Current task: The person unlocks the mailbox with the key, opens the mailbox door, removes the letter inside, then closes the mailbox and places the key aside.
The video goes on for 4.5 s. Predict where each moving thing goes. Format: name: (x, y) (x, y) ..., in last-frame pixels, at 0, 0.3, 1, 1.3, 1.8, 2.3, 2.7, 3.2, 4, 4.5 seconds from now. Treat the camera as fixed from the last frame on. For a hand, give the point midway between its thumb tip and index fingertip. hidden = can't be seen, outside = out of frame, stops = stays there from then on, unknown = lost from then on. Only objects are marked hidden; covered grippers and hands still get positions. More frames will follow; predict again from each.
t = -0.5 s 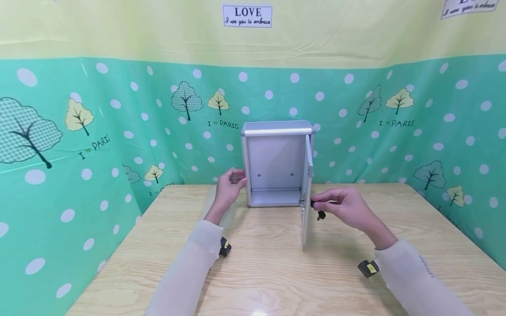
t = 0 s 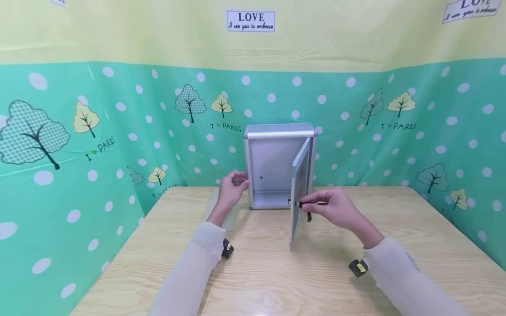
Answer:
silver mailbox door with red characters: (300, 191) (295, 188) (285, 182) (282, 180) (281, 178) (280, 174) stops
bunch of black-headed keys: (306, 211) (296, 208) (275, 199) (270, 196) (265, 192) (262, 188) (261, 186) (261, 185) (261, 182) hidden
right hand: (300, 208) (291, 206) (270, 198) (265, 194) (259, 188) (257, 183) stops

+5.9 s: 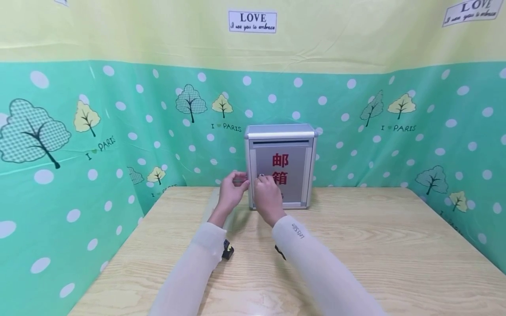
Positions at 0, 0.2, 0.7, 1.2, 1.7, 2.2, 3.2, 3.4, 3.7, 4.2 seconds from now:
bunch of black-headed keys: hidden hidden hidden hidden hidden (267, 205) (272, 213) (273, 214) (272, 215) (268, 219)
right hand: (253, 186) (254, 186) (253, 187) (255, 189) (258, 192) (263, 194) (271, 197) stops

